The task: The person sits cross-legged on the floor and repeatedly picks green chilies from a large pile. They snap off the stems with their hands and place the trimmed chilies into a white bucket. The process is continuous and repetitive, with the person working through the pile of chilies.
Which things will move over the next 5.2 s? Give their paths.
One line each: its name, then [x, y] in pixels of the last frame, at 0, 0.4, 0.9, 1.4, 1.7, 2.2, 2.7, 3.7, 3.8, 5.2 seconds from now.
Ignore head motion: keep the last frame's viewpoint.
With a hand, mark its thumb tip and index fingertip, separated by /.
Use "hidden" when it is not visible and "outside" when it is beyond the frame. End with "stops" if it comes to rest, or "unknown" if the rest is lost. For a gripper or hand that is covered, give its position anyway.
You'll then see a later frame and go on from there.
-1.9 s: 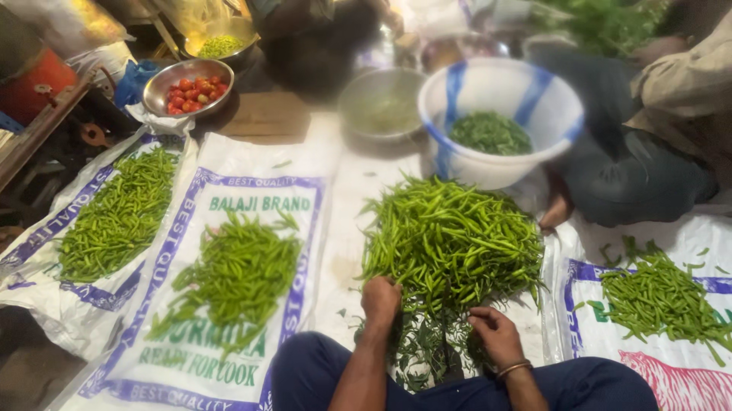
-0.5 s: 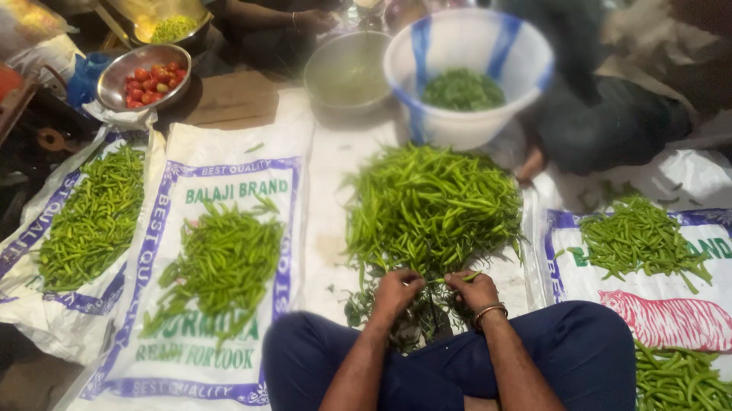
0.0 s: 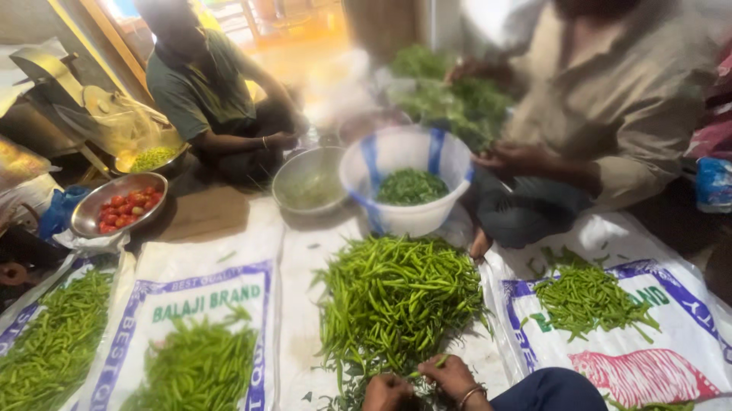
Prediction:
green chili: [430, 368] [405, 369] hidden hidden hidden hidden hidden hidden hidden hidden
left hand: [408, 374]/[405, 373] [408, 368]/[408, 365] [379, 342]/[377, 338] [367, 373]/[361, 371] [335, 328]/[331, 328] [339, 330]/[335, 331] [403, 358]/[398, 347] [395, 370]/[393, 360] [402, 360]/[404, 351] [354, 340]/[349, 339]
right hand: [420, 366]/[423, 369] [423, 359]/[423, 361] [469, 320]/[465, 318] [431, 346]/[429, 339] [436, 378]/[428, 360] [441, 365]/[436, 357] [415, 352]/[413, 338] [422, 351]/[418, 346] [417, 356]/[414, 347] [435, 363]/[434, 355]

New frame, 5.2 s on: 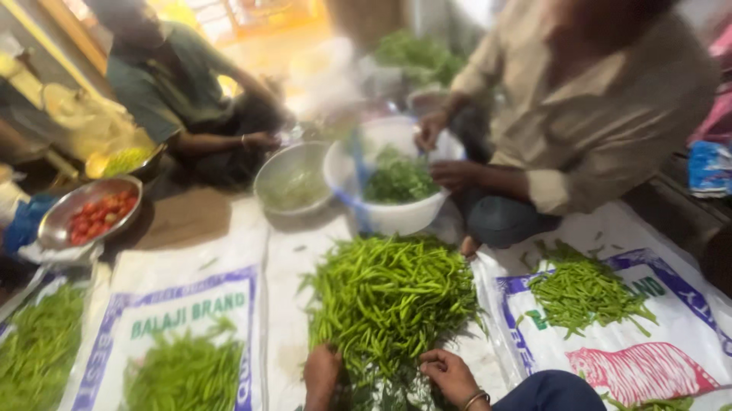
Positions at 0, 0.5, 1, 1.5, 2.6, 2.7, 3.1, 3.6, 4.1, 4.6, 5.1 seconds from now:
green chili: hidden hidden hidden hidden [415, 361] [415, 359] [417, 349] [419, 357] [377, 369] [381, 368] hidden
left hand: [340, 351]/[334, 349] [348, 328]/[342, 331] [387, 343]/[388, 350] [372, 374]/[372, 373] [391, 338]/[394, 341] [390, 346]/[390, 348] [375, 361]/[371, 362] [375, 381]/[372, 383] [383, 371]/[382, 359] [383, 372]/[380, 363] [311, 358]/[306, 356]
right hand: [422, 370]/[421, 361] [527, 311]/[512, 286] [409, 353]/[411, 338] [408, 370]/[407, 364] [400, 370]/[401, 371] [403, 367]/[410, 372] [405, 359]/[408, 358] [406, 368]/[409, 367] [398, 361]/[396, 357] [400, 369]/[400, 366] [427, 339]/[431, 328]

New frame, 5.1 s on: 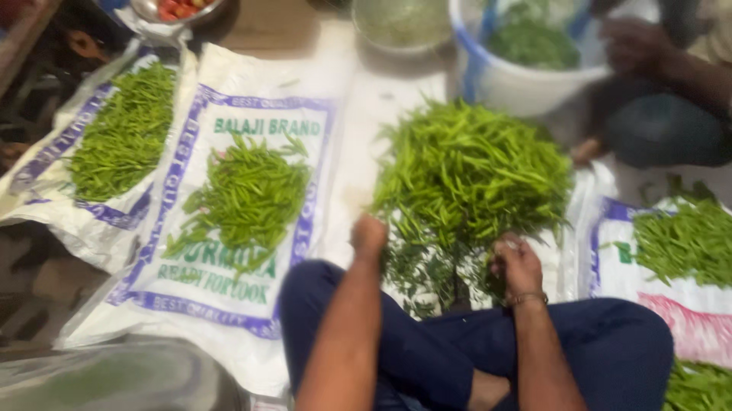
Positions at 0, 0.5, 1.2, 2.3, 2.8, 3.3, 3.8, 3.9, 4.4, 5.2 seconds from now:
green chili: hidden [436, 229] [483, 253] hidden hidden hidden hidden hidden hidden hidden
green chili: hidden hidden hidden hidden hidden [491, 251] [485, 250] [485, 249] [459, 251] [357, 221]
left hand: [375, 220]/[370, 216] [432, 235]/[434, 230] [449, 254]/[450, 250] [397, 214]/[395, 211] [417, 228]/[408, 237] [422, 218]/[423, 224] [455, 247]/[454, 244] [452, 248]/[450, 248] [460, 256]/[461, 244] [366, 221]/[358, 219]
right hand: [503, 244]/[510, 236] [464, 256]/[456, 251] [488, 250]/[485, 253] [529, 242]/[523, 242] [482, 257]/[482, 252] [492, 245]/[489, 248] [481, 244]/[482, 248] [482, 247]/[484, 250] [485, 249]/[482, 247] [556, 245]/[552, 250]

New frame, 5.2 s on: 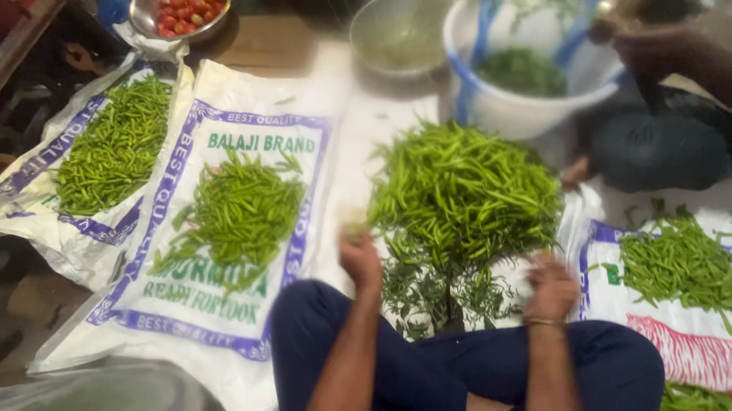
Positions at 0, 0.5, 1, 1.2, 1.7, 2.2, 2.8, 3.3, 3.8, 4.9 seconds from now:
green chili: hidden hidden [478, 271] [470, 279] [575, 313] [723, 360] stops
left hand: [364, 230]/[355, 227] [411, 233]/[403, 241] [462, 286]/[453, 283] [461, 290]/[457, 288] [424, 251]/[421, 250] [454, 254]/[441, 256] [449, 255]/[447, 255] [453, 250]/[453, 249] [446, 247]/[445, 252] [427, 239]/[421, 230]
right hand: [543, 259]/[540, 263] [494, 258]/[490, 250] [463, 273]/[461, 278] [467, 272]/[461, 278] [692, 324]/[653, 295] [517, 270]/[512, 274] [494, 275]/[490, 278] [488, 253]/[489, 255] [492, 257]/[493, 259] [597, 274]/[591, 233]

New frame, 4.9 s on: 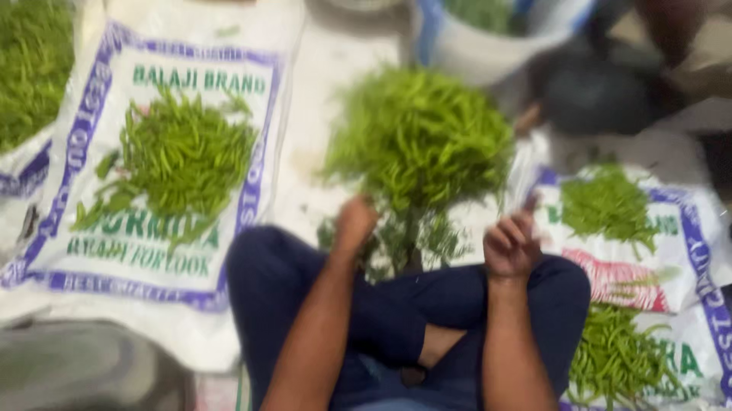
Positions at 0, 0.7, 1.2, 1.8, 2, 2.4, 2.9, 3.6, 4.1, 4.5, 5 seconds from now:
green chili: hidden hidden hidden [449, 218] [436, 216] [434, 224] [405, 219] hidden hidden hidden hidden
green chili: hidden hidden hidden hidden hidden hidden hidden hidden [337, 191] [415, 228] [409, 228]
left hand: [373, 211]/[366, 201] [365, 198]/[360, 199] [361, 183]/[358, 181] [390, 204]/[390, 203] [400, 209]/[395, 201] [392, 225]/[390, 227] [412, 227]/[411, 215] [309, 179]/[300, 182] [344, 195]/[331, 197] [395, 219]/[398, 226] [395, 225]/[394, 231]
right hand: [541, 241]/[535, 200] [393, 238]/[394, 232] [442, 209]/[450, 210] [443, 218]/[444, 217] [444, 213]/[445, 214] [441, 222]/[441, 221] [427, 222]/[427, 219] [540, 206]/[534, 202] [434, 223]/[432, 212] [417, 228]/[416, 224] [423, 223]/[424, 224]

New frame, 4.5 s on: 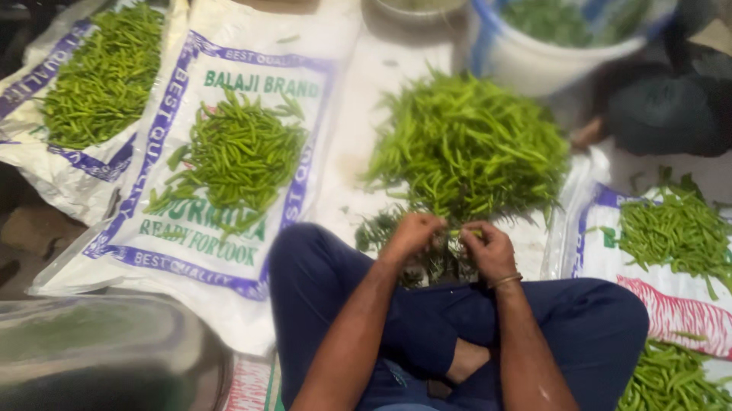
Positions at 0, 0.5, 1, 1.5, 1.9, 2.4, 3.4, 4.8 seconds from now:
green chili: [460, 233] [453, 233] [447, 233] [349, 175] hidden hidden hidden hidden
left hand: [440, 222]/[443, 230] [440, 230]/[439, 235] [446, 236]/[445, 229] [357, 179]/[360, 184] [393, 201]/[392, 202] [443, 227]/[443, 219] [447, 233]/[449, 225] [402, 210]/[397, 213]
right hand: [462, 233]/[461, 229] [469, 230]/[470, 232] [460, 234]/[460, 230] [560, 227]/[552, 221] [497, 224]/[491, 221] [464, 227]/[460, 227] [465, 228]/[460, 224] [475, 229]/[471, 225]

